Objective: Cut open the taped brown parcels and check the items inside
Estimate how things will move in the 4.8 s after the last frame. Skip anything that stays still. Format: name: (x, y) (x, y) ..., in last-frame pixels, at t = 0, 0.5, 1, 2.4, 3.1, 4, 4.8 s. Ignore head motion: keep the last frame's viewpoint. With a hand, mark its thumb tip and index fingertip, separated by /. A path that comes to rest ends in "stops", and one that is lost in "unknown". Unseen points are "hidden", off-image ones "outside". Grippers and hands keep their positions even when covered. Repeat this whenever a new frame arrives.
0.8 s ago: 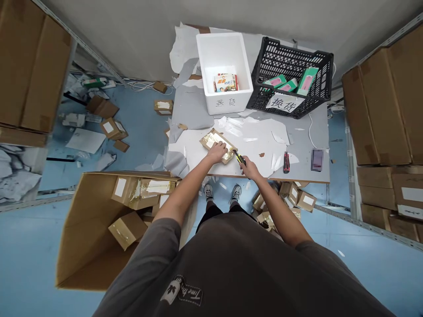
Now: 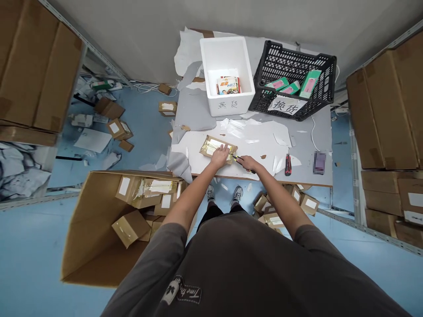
small taped brown cardboard parcel: (219, 151) (218, 154) (218, 154) (217, 154) (212, 152) (209, 154) (210, 155)
yellow and black utility knife: (240, 160) (246, 168) (246, 162) hidden (234, 147) (236, 160) (228, 155)
left hand: (226, 163)/(229, 151) (229, 161)/(230, 152) (224, 155)/(230, 149) (212, 159)/(208, 152) (215, 169)/(221, 160) (217, 168)/(215, 156) (212, 168)/(214, 155)
right hand: (236, 161)/(242, 165) (244, 168)/(247, 173) (245, 164)/(245, 161) unknown

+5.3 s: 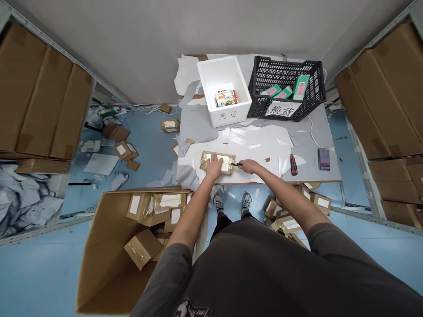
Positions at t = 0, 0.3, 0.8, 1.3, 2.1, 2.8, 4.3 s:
yellow and black utility knife: (239, 165) (243, 171) (240, 175) (244, 172) (243, 165) (240, 165) (242, 152)
left hand: (222, 175)/(223, 160) (225, 176)/(226, 163) (224, 176)/(225, 162) (225, 164)/(227, 158) (222, 166)/(227, 160) (221, 167)/(225, 160) (237, 180)/(220, 166)
right hand: (237, 169)/(241, 168) (235, 170)/(241, 172) (234, 174)/(240, 177) (242, 170)/(244, 176) (241, 169)/(240, 165) (239, 169)/(239, 166) (234, 154)/(239, 154)

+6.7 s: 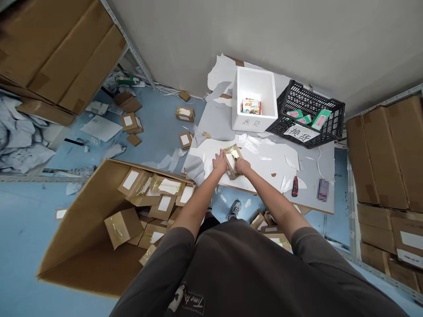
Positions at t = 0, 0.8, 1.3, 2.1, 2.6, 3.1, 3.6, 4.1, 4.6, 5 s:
yellow and black utility knife: hidden (248, 180) (262, 180) (256, 177) (256, 177) (256, 179) (255, 178) (254, 180) (257, 181) (257, 177)
left hand: (233, 171)/(226, 152) (232, 171)/(224, 154) (236, 179)/(243, 169) (238, 178)/(242, 169) (239, 178)/(242, 169) (239, 178)/(243, 169) (240, 178)/(244, 169) (240, 179)/(244, 169) (241, 171)/(248, 164) (240, 169)/(245, 164)

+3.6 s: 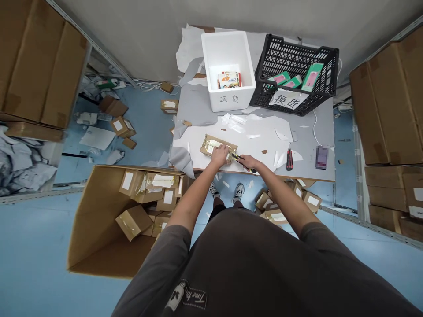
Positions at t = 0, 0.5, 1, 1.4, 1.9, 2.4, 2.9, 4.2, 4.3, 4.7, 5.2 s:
yellow and black utility knife: (241, 159) (240, 161) (243, 161) (244, 158) (241, 157) (240, 155) (240, 155) (240, 138) (236, 145) (233, 140) (242, 151)
left hand: (226, 162)/(228, 152) (226, 162)/(229, 152) (226, 154)/(232, 145) (225, 153)/(230, 146) (225, 156)/(230, 148) (225, 155)/(230, 148) (224, 154)/(229, 148) (216, 152)/(208, 144) (217, 151)/(209, 143) (218, 158)/(225, 152) (225, 162)/(224, 151)
right hand: (236, 159)/(238, 162) (237, 161)/(239, 165) (244, 159)/(243, 164) (242, 159)/(243, 156) (241, 160)/(242, 155) (241, 158)/(241, 154) (240, 157)/(240, 153) (228, 141)/(236, 141) (226, 148)/(234, 147) (225, 149)/(232, 143) (236, 150)/(241, 151)

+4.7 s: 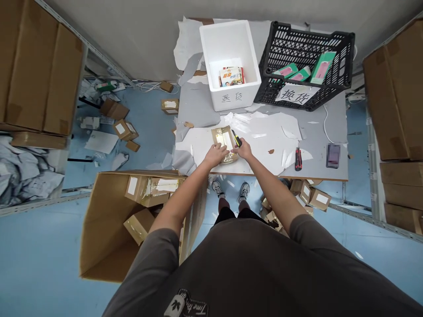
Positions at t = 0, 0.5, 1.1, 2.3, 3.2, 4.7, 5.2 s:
small taped brown cardboard parcel: (225, 144) (220, 152) stops
yellow and black utility knife: (238, 141) (249, 153) (243, 143) (246, 156) (247, 160) (255, 168) (251, 159)
left hand: (223, 160)/(230, 154) (230, 165)/(229, 152) (233, 164)/(235, 153) (232, 164)/(232, 147) (233, 164)/(233, 147) (231, 156)/(235, 148) (231, 155)/(236, 149)
right hand: (231, 151)/(237, 144) (242, 152)/(247, 153) (234, 148)/(240, 147) (243, 157)/(245, 157) (243, 159)/(245, 163) (255, 163)/(252, 170) (249, 162)/(250, 158)

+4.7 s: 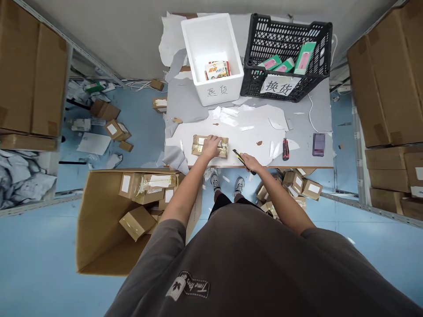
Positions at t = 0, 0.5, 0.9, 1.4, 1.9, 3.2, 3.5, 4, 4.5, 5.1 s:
small taped brown cardboard parcel: (210, 146) (210, 146) (212, 148) (212, 149) (210, 148) (209, 141) (209, 142) (214, 141) (213, 128) (212, 129)
yellow and black utility knife: (241, 158) (237, 151) (236, 148) (237, 148) (259, 146) stops
green and pink product box: hidden hidden hidden hidden hidden (208, 141) (208, 141) (208, 141) (210, 125) (209, 126)
left hand: (218, 149)/(222, 141) (218, 148)/(223, 143) (218, 149)/(224, 144) (217, 149)/(223, 144) (218, 147)/(221, 144) (204, 142)/(208, 140) (208, 155)/(209, 159) (210, 160)/(211, 159) (211, 147)/(211, 144) (215, 146)/(204, 131)
right hand: (241, 154)/(240, 161) (236, 153)/(237, 150) (234, 151)/(234, 147) (236, 152)/(237, 148) (266, 144)/(262, 146) (221, 126)/(224, 127) (213, 145)/(218, 133) (224, 140)/(230, 127) (208, 133)/(216, 123) (206, 132)/(221, 117)

